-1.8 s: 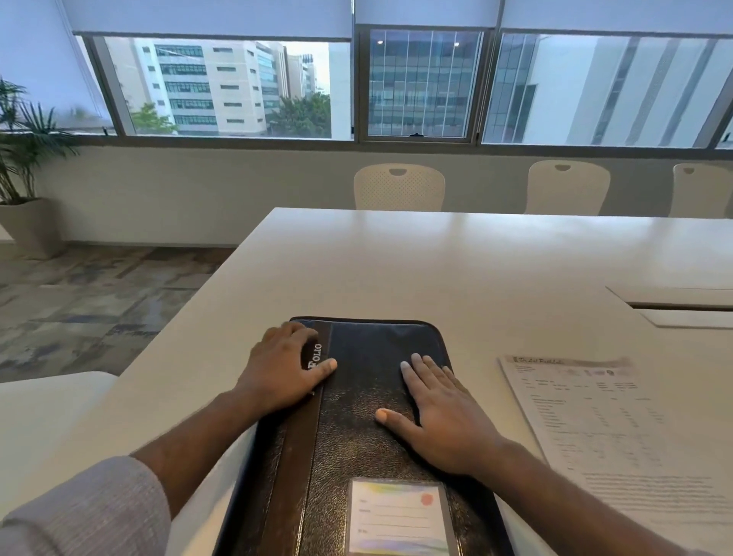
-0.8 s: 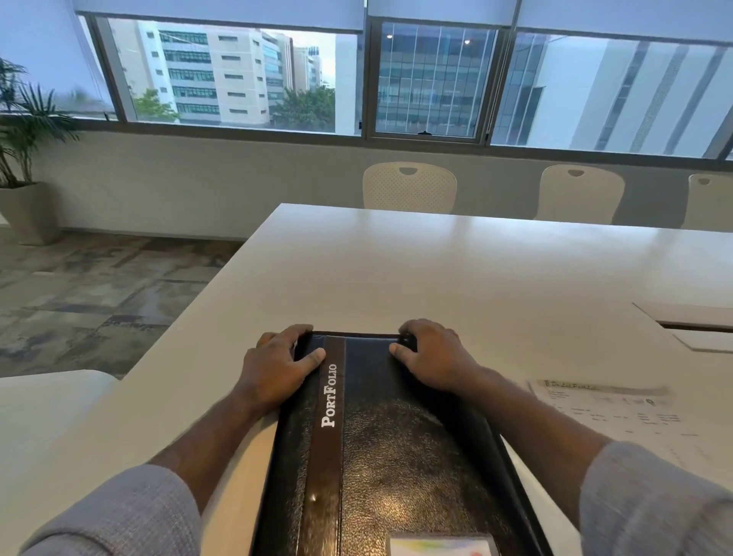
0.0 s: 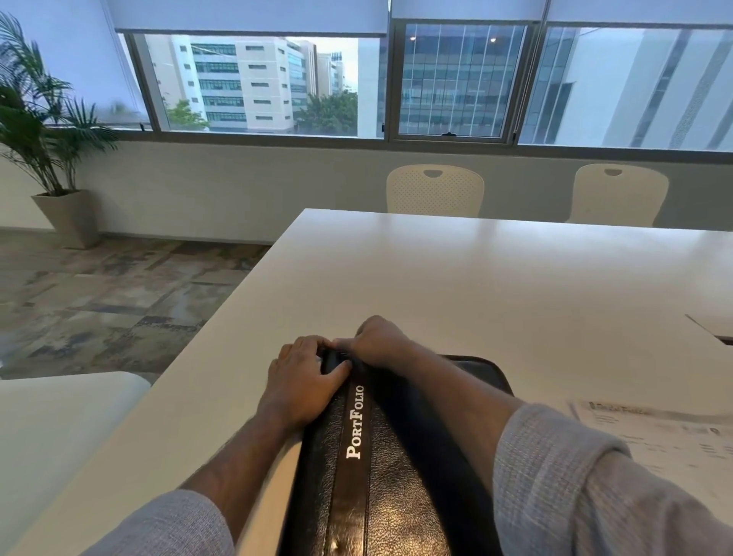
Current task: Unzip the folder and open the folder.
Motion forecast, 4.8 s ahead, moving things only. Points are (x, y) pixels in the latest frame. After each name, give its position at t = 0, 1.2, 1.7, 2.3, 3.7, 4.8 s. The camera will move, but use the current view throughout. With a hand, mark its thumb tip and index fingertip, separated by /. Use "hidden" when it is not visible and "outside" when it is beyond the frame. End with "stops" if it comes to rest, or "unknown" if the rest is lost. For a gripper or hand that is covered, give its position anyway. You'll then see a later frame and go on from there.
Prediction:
black zippered portfolio folder: (412, 484) (418, 482) (422, 482) (419, 481) (419, 488) (420, 503)
right hand: (330, 341)/(359, 351) (340, 339)/(338, 343) (347, 337)/(351, 343) (411, 343)/(413, 348) (506, 368)/(496, 368) (569, 499)/(552, 495)

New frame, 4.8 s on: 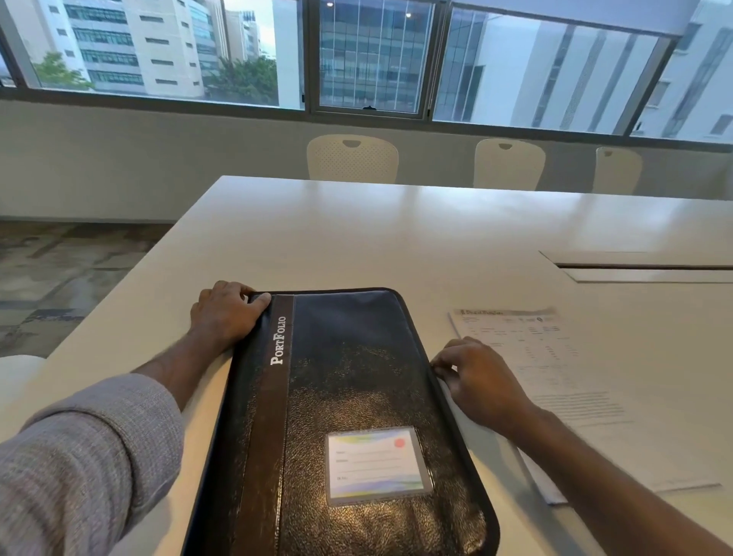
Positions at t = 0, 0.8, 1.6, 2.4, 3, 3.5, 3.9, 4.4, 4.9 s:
black zippered portfolio folder: (334, 395) (333, 403) (330, 374) (331, 378) (331, 379) (327, 383) (326, 385) (324, 385) (330, 376)
left hand: (267, 294)/(251, 294) (328, 388)/(302, 330) (339, 408)/(307, 347) (339, 404)/(306, 347) (338, 401)/(304, 349) (287, 470)/(291, 376) (287, 470)/(286, 377) (288, 466)/(284, 376) (297, 454)/(287, 388)
right hand: (436, 366)/(426, 367) (449, 398)/(446, 407) (452, 414)/(453, 430) (436, 527)/outside (334, 535)/(341, 550) (316, 540)/(318, 555) outside outside outside

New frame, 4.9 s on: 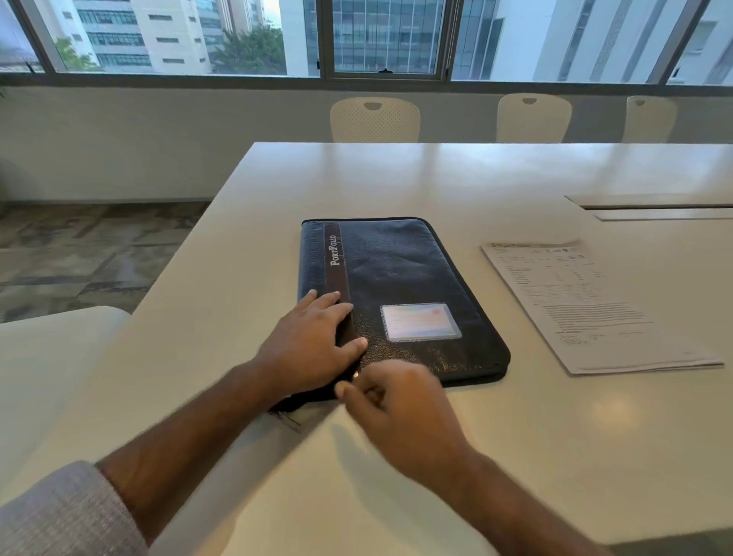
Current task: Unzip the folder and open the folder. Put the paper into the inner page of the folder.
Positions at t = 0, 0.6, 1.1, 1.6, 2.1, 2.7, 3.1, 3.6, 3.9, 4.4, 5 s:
black zippered portfolio folder: (383, 293) (382, 294) (401, 279) (317, 304) (300, 318) (296, 319) (296, 305) stops
left hand: (368, 339)/(352, 296) (443, 401)/(400, 310) (399, 334)/(381, 276) (275, 314)/(283, 335) (217, 356)/(151, 362) (245, 370)/(248, 328) (298, 332)/(282, 305) (494, 288)/(476, 270) (542, 286)/(518, 280) (570, 273)/(550, 272) (555, 287)/(558, 283)
right hand: (338, 383)/(354, 403) (468, 331)/(491, 325) (518, 197)/(485, 201) (401, 323)/(406, 296) (401, 333)/(403, 308) (402, 335)/(402, 307) (429, 322)/(426, 291) (561, 285)/(559, 276) (592, 288)/(605, 280) (588, 290)/(599, 284) (586, 289)/(597, 282)

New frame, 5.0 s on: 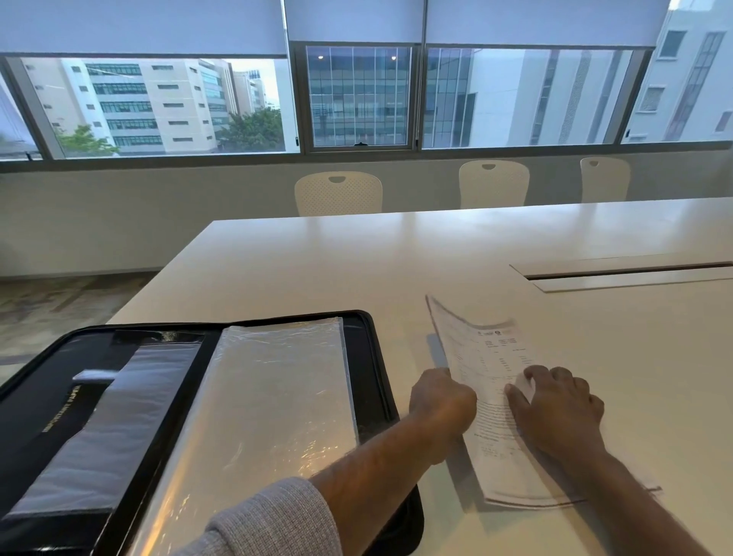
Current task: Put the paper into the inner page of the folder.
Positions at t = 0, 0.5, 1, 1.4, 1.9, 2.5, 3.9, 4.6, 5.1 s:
black zippered portfolio folder: (180, 420) (180, 420) (180, 420) (180, 420) (180, 420) (180, 420) (180, 420) (180, 399) (181, 397)
printed white paper sheets: (513, 404) (489, 374) (419, 362) (356, 352) (294, 324) (267, 315) (306, 225) (286, 250) (284, 281)
left hand: (468, 390)/(474, 382) (450, 372)/(451, 352) (383, 372)/(391, 345) (315, 336)/(325, 330) (259, 313)/(271, 303) (282, 271)/(295, 277) (256, 331)/(251, 332) (256, 314)/(259, 309) (256, 309)/(260, 300)
right hand: (511, 385)/(526, 374) (505, 369)/(552, 359) (470, 358)/(460, 348) (405, 334)/(400, 321) (353, 313)/(344, 310) (281, 278)/(294, 292) (327, 237)/(326, 235) (299, 264)/(299, 258) (310, 290)/(313, 287)

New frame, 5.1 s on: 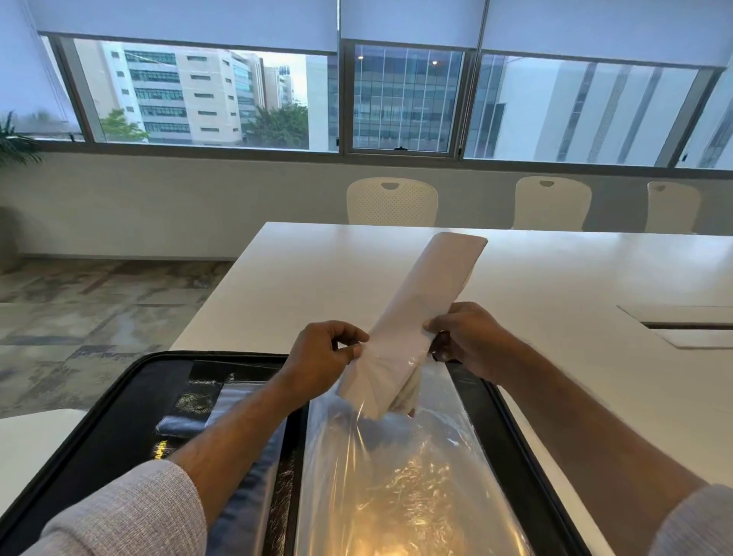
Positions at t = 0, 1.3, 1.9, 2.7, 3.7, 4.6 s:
printed white paper sheets: (412, 324) (411, 381) (399, 393) (385, 391) (387, 403) (390, 406)
left hand: (361, 349)/(366, 338) (414, 339)/(408, 339) (391, 335)/(350, 352) (359, 367)/(344, 363) (417, 366)/(412, 373) (419, 360)/(415, 370)
right hand: (426, 331)/(424, 326) (411, 337)/(413, 366) (411, 362)/(419, 388) (425, 368)/(416, 369) (439, 364)/(439, 369) (438, 362)/(435, 375)

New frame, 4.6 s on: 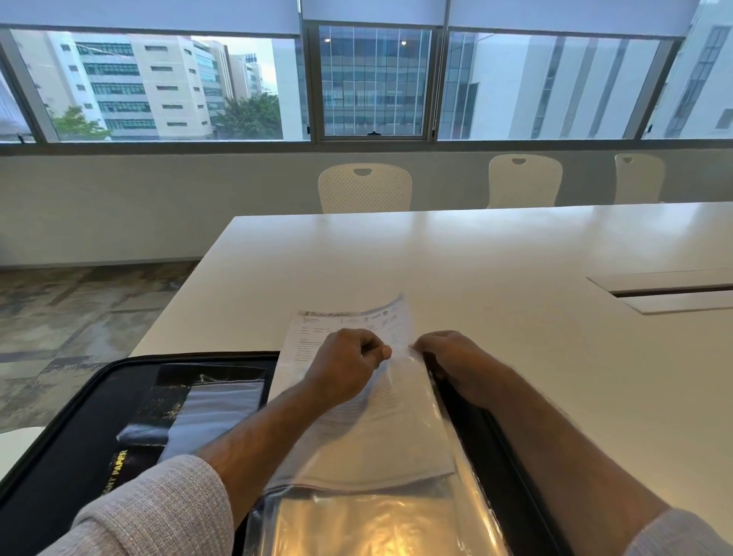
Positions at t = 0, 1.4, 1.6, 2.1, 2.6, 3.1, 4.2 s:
printed white paper sheets: (362, 395) (373, 420) (372, 430) (380, 441) (377, 451) (381, 457) (377, 466)
left hand: (389, 347)/(386, 357) (413, 329)/(412, 338) (413, 329)/(411, 337) (419, 327)/(417, 334) (415, 321)/(411, 326) (407, 320)/(411, 325) (343, 350)/(325, 346)
right hand: (408, 347)/(406, 360) (416, 325)/(411, 349) (423, 348)/(422, 356) (425, 342)/(424, 349) (417, 334)/(404, 340) (403, 319)/(403, 336) (425, 353)/(433, 340)

